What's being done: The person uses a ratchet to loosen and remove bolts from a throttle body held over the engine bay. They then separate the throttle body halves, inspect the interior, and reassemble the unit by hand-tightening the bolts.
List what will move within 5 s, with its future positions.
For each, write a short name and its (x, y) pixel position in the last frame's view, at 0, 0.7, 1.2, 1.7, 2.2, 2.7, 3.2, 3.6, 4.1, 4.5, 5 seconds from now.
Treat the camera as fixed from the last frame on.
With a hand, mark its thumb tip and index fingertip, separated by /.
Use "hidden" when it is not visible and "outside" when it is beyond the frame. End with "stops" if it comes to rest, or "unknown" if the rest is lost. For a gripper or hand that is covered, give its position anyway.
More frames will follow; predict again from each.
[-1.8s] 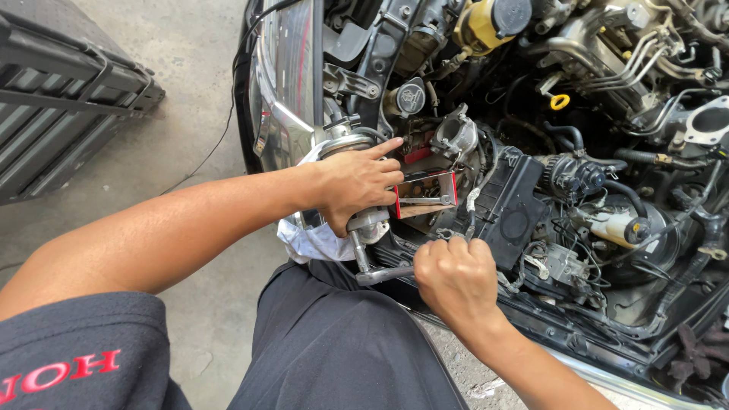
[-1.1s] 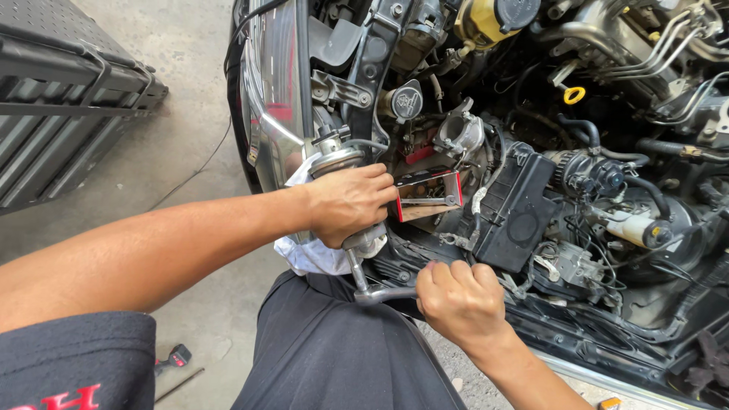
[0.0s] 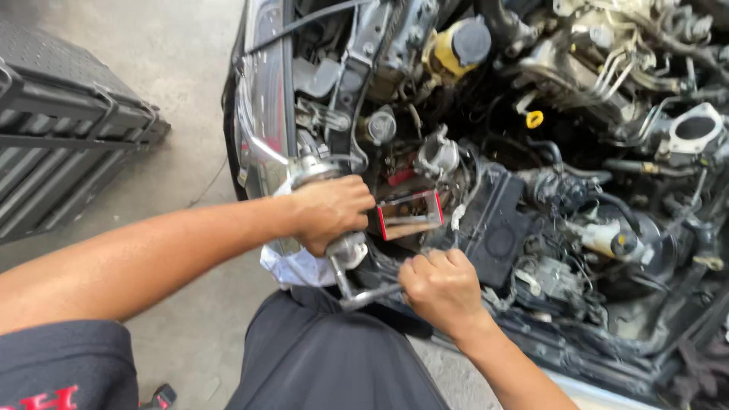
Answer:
silver throttle body assembly: (325, 199) (326, 199) (324, 202) (322, 212) (318, 216) (316, 217) (321, 206) (321, 202) (323, 204) stops
chrome ratchet with socket: (382, 293) (408, 280) (403, 281) (406, 286) (404, 287) (404, 289) (403, 297) (381, 296) stops
right hand: (412, 273)/(416, 277) (434, 263)/(445, 272) (435, 266)/(441, 274) (427, 270)/(439, 279) (426, 271)/(437, 280) (424, 270)/(439, 281) (423, 277)/(437, 285) (400, 281)/(412, 286) (409, 281)/(415, 290) stops

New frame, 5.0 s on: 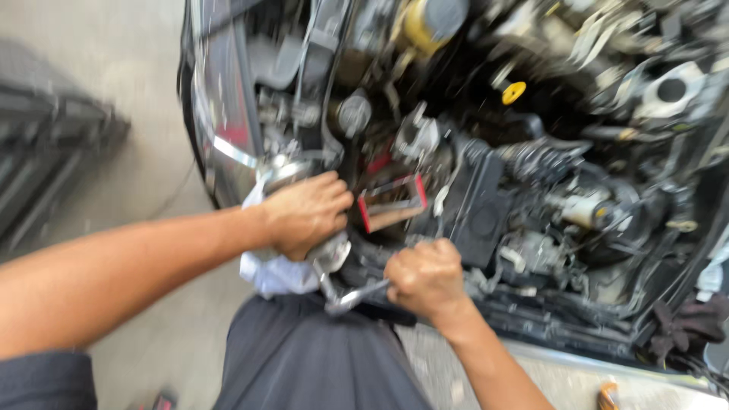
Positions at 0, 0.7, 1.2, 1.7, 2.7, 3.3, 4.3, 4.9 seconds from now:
silver throttle body assembly: (302, 203) (372, 171) (437, 147) (457, 124) (483, 175) (518, 216) (530, 181) (532, 185)
chrome ratchet with socket: (364, 293) (444, 258) (404, 220) (397, 218) (428, 221) stops
left hand: (307, 250)/(327, 229) (371, 184)/(392, 153) (413, 117)/(455, 119) (452, 72)/(478, 91) (481, 181)/(494, 130) (467, 220)/(505, 153) (495, 123)/(493, 189) (495, 134)/(489, 199)
right hand: (396, 274)/(402, 277) (464, 265)/(470, 266) (415, 232)/(417, 232) (411, 235)/(413, 232) (543, 208)/(514, 179) (585, 240)/(573, 214) (595, 203)/(594, 173) (598, 207)/(595, 178)

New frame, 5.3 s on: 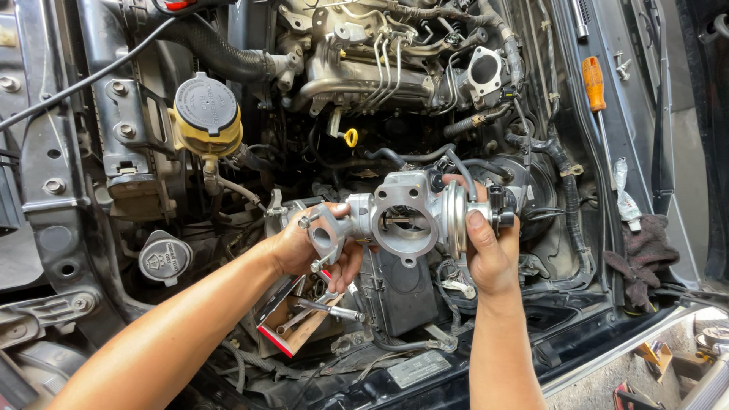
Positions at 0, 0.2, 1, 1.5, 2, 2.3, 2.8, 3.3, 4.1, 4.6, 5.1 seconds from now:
silver throttle body assembly: (404, 220) (405, 220) (406, 206) (406, 207) (405, 208) (401, 211) (408, 219) (418, 227) (420, 233) (419, 236) (414, 228)
left hand: (345, 198)/(377, 254) (346, 205)/(377, 256) (366, 244)/(366, 203) (358, 242)/(338, 190) (361, 241)/(347, 192) (363, 244)/(353, 196) (358, 251)/(344, 196) (379, 257)/(366, 197) (346, 240)/(363, 191) (347, 239)/(391, 220) (355, 241)/(398, 246)
right hand: (471, 215)/(452, 181) (474, 215)/(453, 181) (455, 228)/(464, 170) (415, 252)/(452, 171) (421, 251)/(452, 172) (415, 250)/(452, 175) (425, 253)/(454, 175) (440, 251)/(464, 179) (434, 270)/(464, 186) (450, 242)/(453, 192) (446, 203)/(439, 185)

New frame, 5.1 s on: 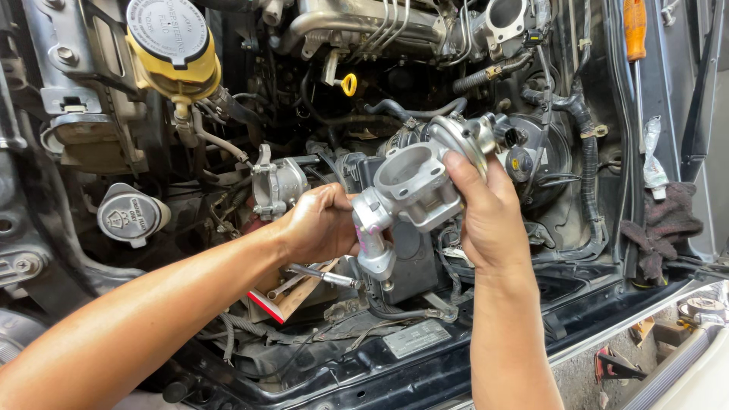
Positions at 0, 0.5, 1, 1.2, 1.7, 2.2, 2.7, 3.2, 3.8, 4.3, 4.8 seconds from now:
silver throttle body assembly: (419, 188) (420, 195) (413, 191) (413, 191) (408, 188) (401, 185) (397, 196) (405, 202) (438, 172) (450, 173) (453, 210)
left hand: (353, 201)/(401, 208) (352, 208)/(386, 234) (360, 198)/(382, 259) (364, 205)/(381, 272) (351, 197)/(368, 192) (361, 191)/(362, 207) (360, 202)/(360, 217) (366, 222)/(372, 231) (360, 189)/(351, 154) (345, 209)/(380, 196) (362, 254)/(402, 255)
right hand: (458, 159)/(450, 139) (471, 175)/(452, 141) (494, 169)/(455, 143) (498, 139)/(453, 146) (502, 134)/(446, 134) (481, 159)/(457, 149) (471, 180)/(455, 146) (480, 171)/(462, 144) (491, 149)/(494, 134) (525, 169)/(525, 124) (544, 239)/(513, 146)

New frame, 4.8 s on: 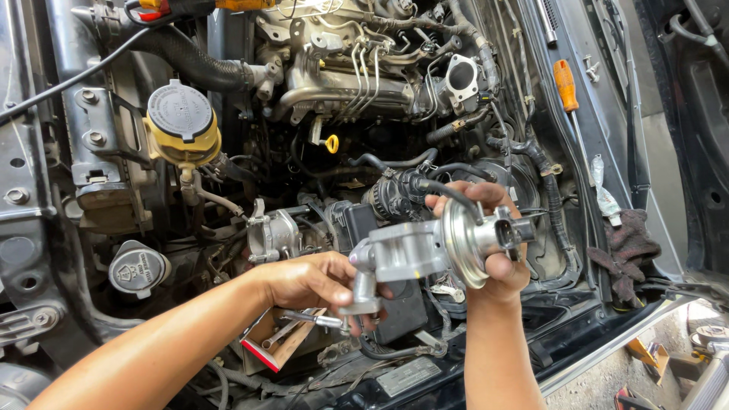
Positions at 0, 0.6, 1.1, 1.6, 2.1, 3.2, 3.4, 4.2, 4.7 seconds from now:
silver throttle body assembly: (424, 248) (382, 232) (410, 239) (429, 249) (426, 243) (404, 212) (400, 205) (397, 221) (406, 197)
left hand: (347, 294)/(386, 294) (368, 273)/(371, 251) (366, 286)/(380, 272) (378, 306)/(375, 283) (381, 316)/(376, 285) (340, 253)/(361, 241) (326, 239)/(348, 250) (346, 217)/(334, 288) (321, 195)/(332, 230)
right hand: (498, 267)/(467, 191) (450, 241)/(416, 175) (498, 211)/(444, 173) (522, 209)/(452, 184) (507, 190)/(442, 173) (472, 193)/(452, 178) (460, 199)/(462, 174) (460, 174)/(434, 180) (491, 157)/(463, 158)

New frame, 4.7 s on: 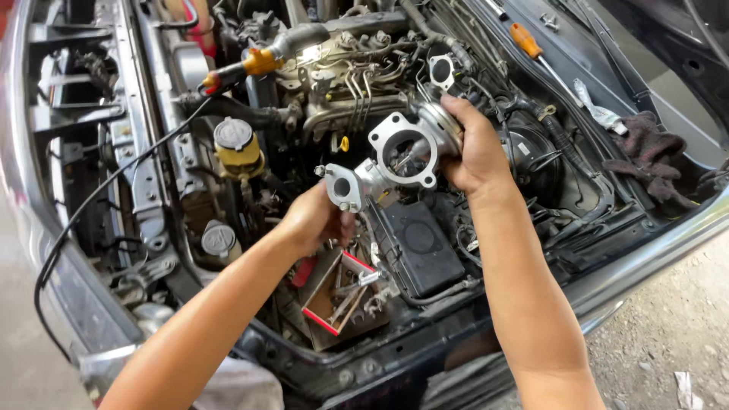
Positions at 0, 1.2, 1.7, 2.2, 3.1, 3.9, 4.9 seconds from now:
silver throttle body assembly: (399, 155) (370, 200) (315, 200) (296, 195) (278, 206) (253, 199) (194, 210)
chrome ratchet with socket: (357, 284) (357, 284) (357, 284) (357, 284) (383, 253) (307, 210) (302, 332)
left hand: (337, 177)/(352, 201) (399, 239)/(344, 185) (321, 189)/(332, 202) (299, 195)/(311, 179) (262, 172)/(298, 174) (234, 174)/(274, 169) (221, 194)/(220, 173)
right hand: (450, 98)/(430, 108) (371, 140)/(364, 147) (265, 183)/(273, 178) (354, 192)/(359, 195) (356, 276)/(364, 275) (356, 204)/(333, 213) (346, 219)/(327, 277)

